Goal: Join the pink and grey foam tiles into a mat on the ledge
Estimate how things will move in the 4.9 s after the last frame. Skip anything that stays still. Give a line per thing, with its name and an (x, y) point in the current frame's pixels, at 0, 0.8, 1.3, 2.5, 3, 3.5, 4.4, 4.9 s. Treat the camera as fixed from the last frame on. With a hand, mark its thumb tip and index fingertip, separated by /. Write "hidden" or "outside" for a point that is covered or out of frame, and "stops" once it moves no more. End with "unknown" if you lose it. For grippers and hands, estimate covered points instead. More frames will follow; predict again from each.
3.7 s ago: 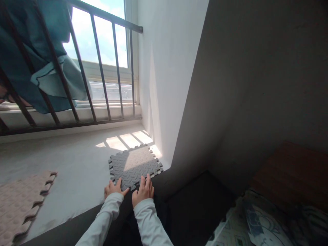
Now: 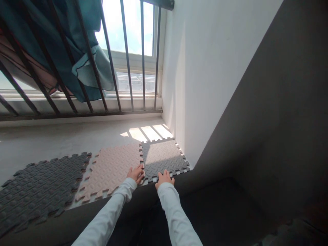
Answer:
grey foam tile: (41, 189) (41, 189) (41, 189) (41, 189) (41, 189) (87, 169) (143, 144) (160, 133)
left hand: (143, 175)/(144, 174) (140, 160)/(142, 157) (139, 156)/(141, 154) (143, 152)/(143, 148) (142, 149)/(142, 146) unknown

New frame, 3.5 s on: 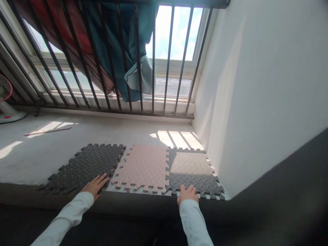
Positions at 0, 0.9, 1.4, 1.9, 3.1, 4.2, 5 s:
grey foam tile: (123, 163) (169, 159) (178, 149) (182, 140) stops
right hand: (180, 199)/(182, 189) (179, 200)/(182, 187) (180, 197)/(184, 185) (181, 189)/(182, 184) (184, 188)/(183, 184) (185, 187)/(184, 183) (185, 190)/(183, 184)

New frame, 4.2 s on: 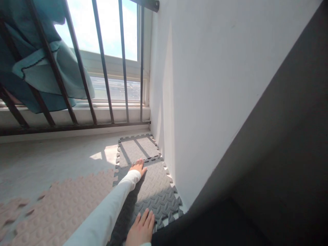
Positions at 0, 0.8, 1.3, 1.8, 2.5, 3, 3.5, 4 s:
pink foam tile: (9, 213) (9, 213) (9, 213) (9, 213) (9, 213) (9, 213) (9, 213) outside
left hand: (146, 167)/(142, 160) (154, 163)/(152, 157) (158, 163)/(156, 159) (156, 167)/(156, 161) (153, 166)/(150, 158) (139, 166)/(138, 162) (97, 194)/(97, 182) outside

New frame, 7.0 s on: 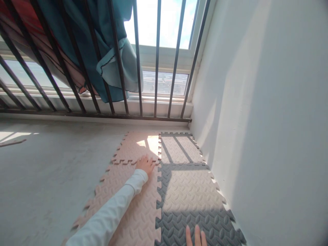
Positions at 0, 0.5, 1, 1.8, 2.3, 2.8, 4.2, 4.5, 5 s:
left hand: (153, 165)/(153, 159) (161, 166)/(159, 159) (163, 157)/(163, 150) (163, 143)/(161, 140) (163, 139)/(161, 136) (151, 156)/(148, 151) (129, 165)/(125, 158) (135, 165)/(133, 157) (157, 171)/(159, 163)

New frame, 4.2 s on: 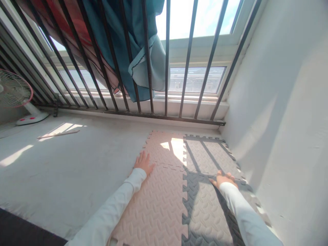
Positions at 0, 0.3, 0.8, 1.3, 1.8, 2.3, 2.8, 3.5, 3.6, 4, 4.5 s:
left hand: (153, 166)/(149, 157) (159, 167)/(157, 158) (182, 178)/(184, 169) (154, 171)/(148, 159) (155, 175)/(148, 160) (155, 181)/(148, 160) (163, 193)/(160, 173) outside/(177, 214) outside/(177, 216) stops
right hand: (211, 178)/(220, 172) (212, 178)/(215, 168) (183, 180)/(186, 170) (221, 191)/(231, 182) (218, 190)/(227, 177) (216, 189)/(220, 176) (206, 209)/(214, 191) outside/(197, 228) outside/(196, 230) outside/(198, 238) outside

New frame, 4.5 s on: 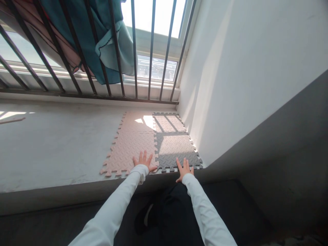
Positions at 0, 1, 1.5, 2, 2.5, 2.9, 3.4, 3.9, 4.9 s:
left hand: (156, 167)/(152, 155) (156, 166)/(151, 155) (156, 167)/(152, 155) (156, 166)/(152, 155) (158, 172)/(152, 159) (161, 170)/(153, 157) (161, 169)/(154, 156) (160, 167)/(153, 156) (147, 155)/(141, 145)
right hand: (179, 181)/(177, 160) (171, 178)/(167, 177) (164, 174)/(165, 167) (161, 172)/(162, 164) (163, 176)/(164, 169) (162, 170)/(166, 160) (163, 169)/(166, 160) (161, 168)/(163, 159) (176, 151)/(180, 145)

